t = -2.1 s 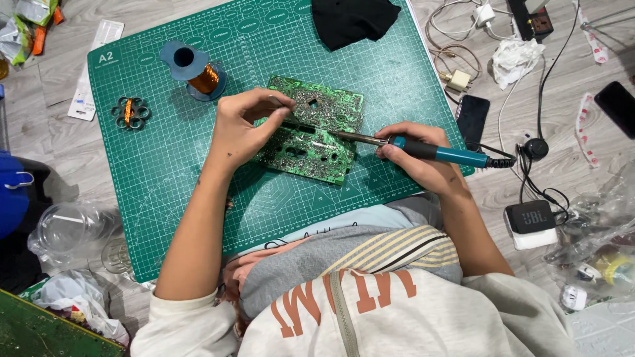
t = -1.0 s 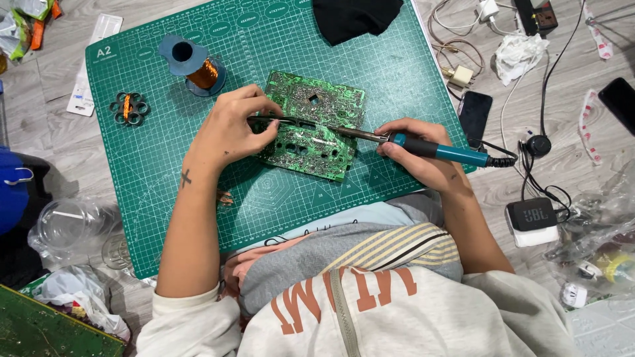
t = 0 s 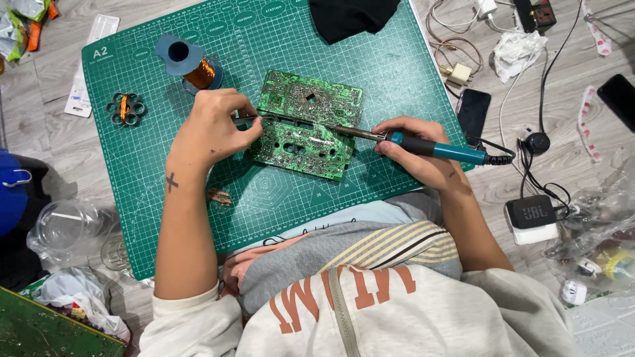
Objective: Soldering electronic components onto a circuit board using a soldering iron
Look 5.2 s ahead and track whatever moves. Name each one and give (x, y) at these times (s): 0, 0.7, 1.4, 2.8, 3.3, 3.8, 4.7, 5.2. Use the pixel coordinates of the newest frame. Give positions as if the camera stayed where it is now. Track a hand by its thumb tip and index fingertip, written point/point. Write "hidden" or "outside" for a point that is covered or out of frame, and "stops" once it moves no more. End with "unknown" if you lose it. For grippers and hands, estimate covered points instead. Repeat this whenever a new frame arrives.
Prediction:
green circuit board: (308, 124) (313, 121) (319, 120) stops
dark metal tweezers: (254, 119) (266, 112) (270, 110) (271, 112) (271, 112) (271, 111) (272, 110) (271, 105)
left hand: (256, 121)/(253, 118) (260, 114)/(261, 112) (271, 114)/(268, 111) (272, 116)/(270, 112) (273, 118)/(271, 114) (274, 118)/(270, 115) (273, 118)/(271, 114) (278, 106)/(277, 92)

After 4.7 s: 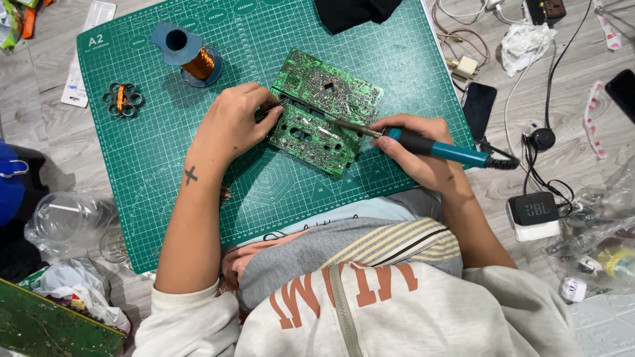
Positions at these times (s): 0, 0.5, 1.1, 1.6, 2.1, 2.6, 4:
dark metal tweezers: (273, 103) (272, 97) (283, 96) stops
left hand: (274, 111)/(272, 106) (279, 99)/(278, 85) (282, 93)/(286, 88) (281, 95)/(283, 96) stops

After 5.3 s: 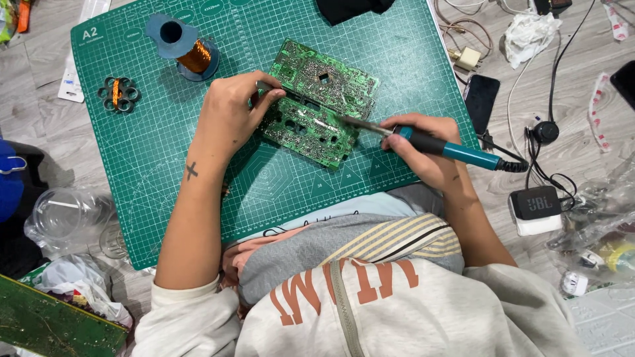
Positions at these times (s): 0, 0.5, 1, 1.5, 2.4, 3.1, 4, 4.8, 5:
teal and black soldering iron: (425, 142) (423, 139) (426, 141) (428, 145) (429, 143) (434, 141) stops
right hand: (387, 137)/(381, 128) (386, 133)/(380, 125) (388, 136)/(383, 129) (391, 140)/(386, 134) (394, 136)/(386, 128) (399, 132)/(390, 127) (399, 138)/(392, 135) (401, 136)/(393, 133) (403, 138)/(394, 123)

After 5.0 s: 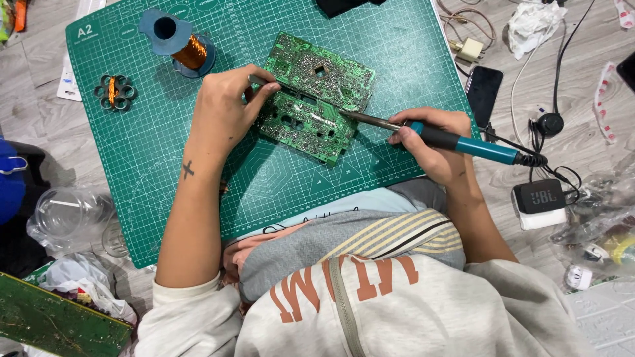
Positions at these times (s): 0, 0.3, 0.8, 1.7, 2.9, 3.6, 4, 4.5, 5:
teal and black soldering iron: (437, 137) (438, 140) (440, 140) (441, 143) (449, 134) (449, 143) (455, 141) (446, 139) (445, 139)
right hand: (402, 133)/(393, 118) (401, 139)/(392, 125) (401, 136)/(393, 123) (403, 140)/(392, 129) (413, 122)/(404, 116) (409, 131)/(400, 137) (416, 133)/(404, 138) (407, 131)/(398, 134) (405, 131)/(396, 134)

